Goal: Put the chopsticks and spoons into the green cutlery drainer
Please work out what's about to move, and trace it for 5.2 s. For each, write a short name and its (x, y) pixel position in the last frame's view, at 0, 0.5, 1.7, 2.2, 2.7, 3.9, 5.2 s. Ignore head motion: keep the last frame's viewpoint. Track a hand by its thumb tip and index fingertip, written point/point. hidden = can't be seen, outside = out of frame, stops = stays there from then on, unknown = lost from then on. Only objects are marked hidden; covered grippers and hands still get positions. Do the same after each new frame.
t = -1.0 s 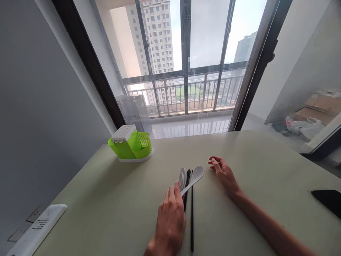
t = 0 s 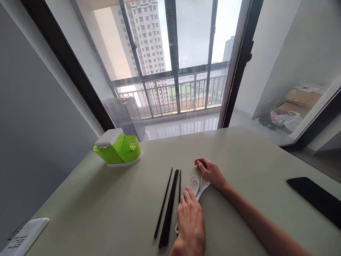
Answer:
bunch of white spoons: (197, 193) (197, 196) (195, 201) stops
green cutlery drainer: (118, 150) (118, 150) (118, 150) (130, 150) (168, 145) (182, 146) (182, 148)
left hand: (187, 206)/(190, 188) (191, 209)/(191, 189) (114, 144)/(105, 137) (125, 145)/(123, 138) (176, 145)/(170, 133) (174, 153)/(177, 151) (154, 172)/(157, 178)
right hand: (197, 161)/(194, 163) (197, 161)/(194, 163) (206, 155)/(202, 157) (205, 155)/(202, 157) (204, 155)/(201, 157) (204, 155)/(200, 157) (200, 157)/(198, 161)

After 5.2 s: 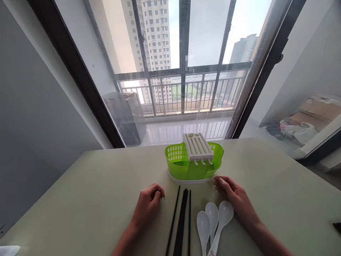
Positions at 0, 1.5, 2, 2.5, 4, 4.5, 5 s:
left hand: (159, 192)/(163, 200) (158, 192)/(163, 198) (159, 194)/(162, 198) (142, 180)/(159, 177) (145, 182)/(156, 178) stops
right hand: (220, 179)/(214, 181) (218, 179)/(214, 182) (209, 189)/(211, 196) (185, 228)/(191, 234) unknown

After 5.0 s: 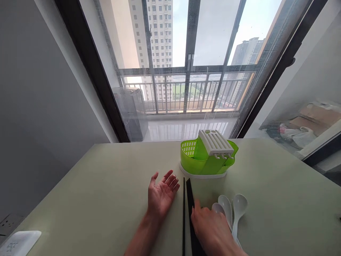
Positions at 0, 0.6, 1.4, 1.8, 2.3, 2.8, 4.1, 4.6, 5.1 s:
pair of black chopsticks: (184, 217) (184, 217) (182, 216) (182, 215) (182, 211) (187, 211) (186, 191) (190, 189) (186, 185)
left hand: (161, 172)/(171, 171) (161, 172)/(171, 171) (161, 172)/(169, 171) (160, 172)/(167, 171) (173, 174)/(180, 177) (180, 187)/(186, 199) (165, 173)/(169, 172) (174, 177)/(175, 177) (167, 174)/(167, 173)
right hand: (198, 210)/(196, 211) (197, 208)/(197, 214) (185, 206)/(185, 210) (183, 207)/(183, 213) (180, 208)/(191, 220) (184, 212)/(193, 229) (201, 202)/(195, 210) (206, 202)/(195, 200) (212, 197)/(202, 197)

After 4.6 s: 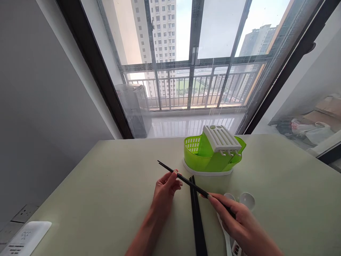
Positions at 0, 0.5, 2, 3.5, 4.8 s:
pair of black chopsticks: (193, 186) (189, 181) (190, 181) (202, 179) (199, 129)
left hand: (177, 173)/(178, 173) (170, 171)/(170, 170) (167, 168)/(165, 169) (183, 167)/(180, 166) (210, 119)/(202, 121)
right hand: (209, 200)/(199, 197) (216, 194)/(206, 195) (220, 193)/(209, 198) (259, 212)/(239, 208) unknown

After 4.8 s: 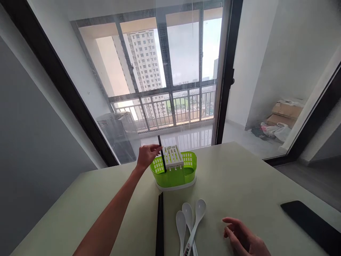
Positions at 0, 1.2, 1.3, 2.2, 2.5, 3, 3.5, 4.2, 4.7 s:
pair of black chopsticks: (159, 226) (159, 226) (159, 226) (160, 233) (159, 233) (153, 230) (149, 228) (174, 212) (178, 211)
left hand: (165, 147)/(162, 148) (160, 154)/(158, 150) (152, 156)/(149, 156) (159, 225)/(157, 229) (157, 226)/(156, 229) (150, 228)/(151, 230) (144, 227)/(148, 229) (169, 201)/(169, 199) (172, 203)/(171, 203)

